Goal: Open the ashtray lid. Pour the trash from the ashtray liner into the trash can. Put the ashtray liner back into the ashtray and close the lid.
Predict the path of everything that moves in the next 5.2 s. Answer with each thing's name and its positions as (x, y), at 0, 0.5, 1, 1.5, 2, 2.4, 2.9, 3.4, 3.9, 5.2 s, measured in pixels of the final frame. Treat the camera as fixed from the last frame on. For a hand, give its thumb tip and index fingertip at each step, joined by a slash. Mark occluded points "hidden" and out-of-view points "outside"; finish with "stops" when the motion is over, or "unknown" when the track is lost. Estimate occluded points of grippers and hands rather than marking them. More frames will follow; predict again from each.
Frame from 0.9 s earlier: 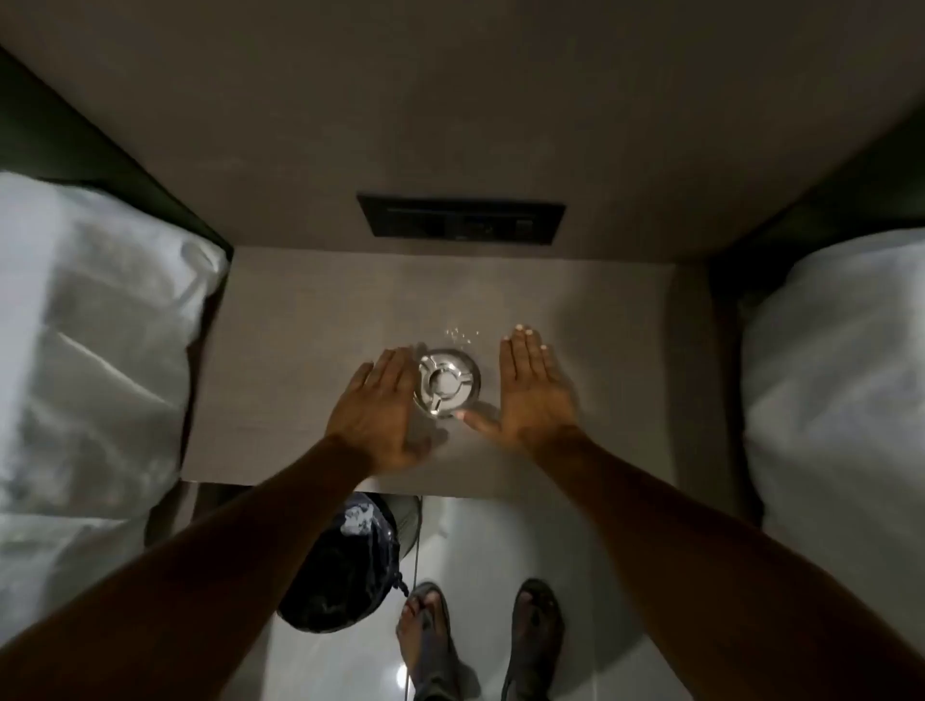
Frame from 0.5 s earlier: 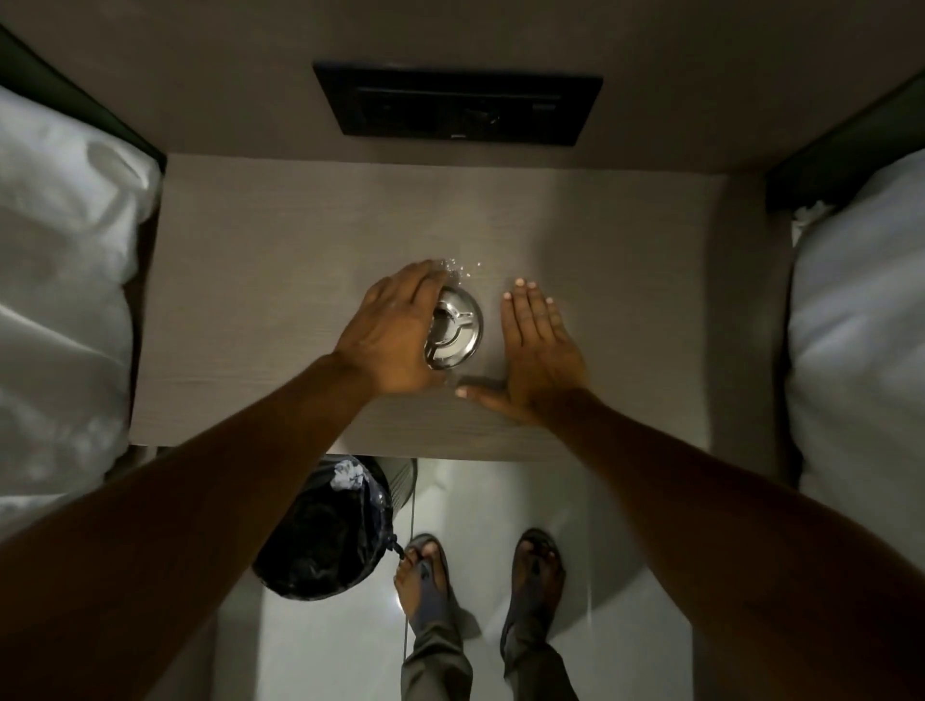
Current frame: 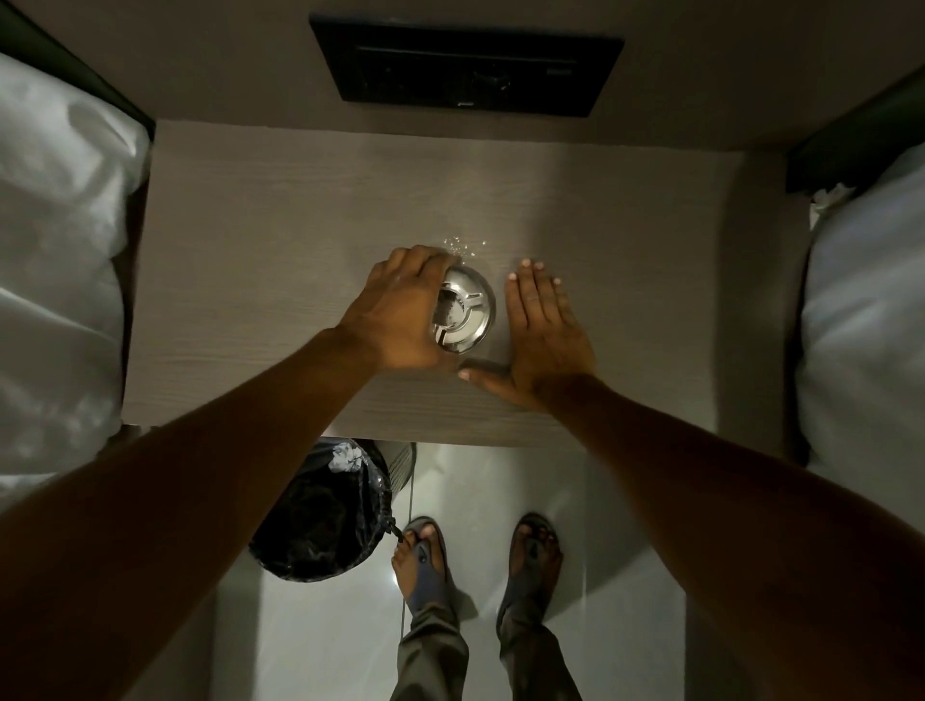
round metal ashtray lid with center hole: (451, 308) (352, 275) stops
shiny metal ashtray liner bowl: hidden (445, 311) (445, 311) (446, 312) (439, 382) (313, 532) (335, 484) (328, 484) (317, 493) (316, 509)
left hand: (459, 365)/(452, 255) (376, 325)/(343, 229) (394, 333)/(411, 314) (385, 320)/(395, 318) (364, 438)/(403, 423) (282, 563)/(295, 555) (298, 504)/(312, 479) (296, 503)/(309, 482) (291, 504)/(298, 493) (294, 517)/(303, 500)
right hand: (458, 366)/(522, 276) (461, 370)/(520, 277) (462, 366)/(519, 276) (463, 365)/(519, 276) (470, 365)/(522, 275) (467, 363)/(519, 272) (468, 361)/(518, 273) (313, 511)/(318, 492) (263, 482)/(281, 525) (330, 396)/(360, 373)

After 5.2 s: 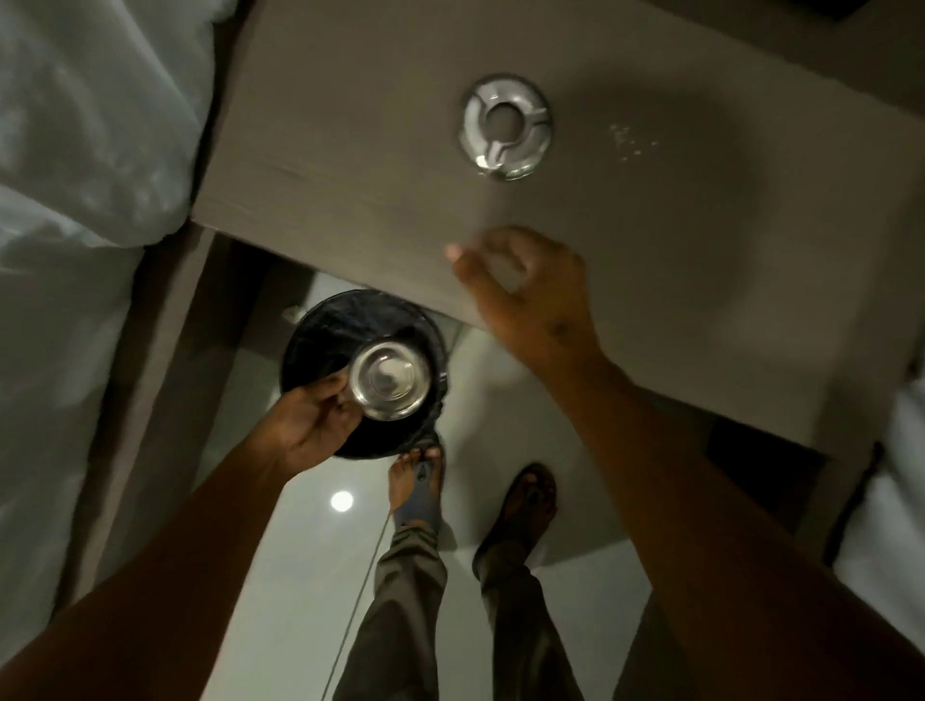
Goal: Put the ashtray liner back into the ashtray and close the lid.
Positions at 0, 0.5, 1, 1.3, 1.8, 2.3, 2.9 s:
round metal ashtray lid with center hole: (506, 126) (506, 126) (506, 126) (506, 126) (524, 105) (596, 194) (597, 198)
shiny metal ashtray liner bowl: (389, 379) (391, 375) (619, 196) (616, 193) (640, 180) (640, 180) hidden
left hand: (360, 380)/(367, 368) (325, 366)/(352, 368) (587, 243)/(592, 234) (582, 257)/(596, 231) (525, 185)/(559, 71) (594, 262)/(624, 133) (598, 261)/(634, 141)
right hand: (481, 243)/(503, 236) (636, 232)/(714, 184) (646, 229)/(711, 179) (652, 229)/(713, 182) (660, 222)/(721, 175) (652, 226)/(714, 180) (650, 228)/(713, 181)

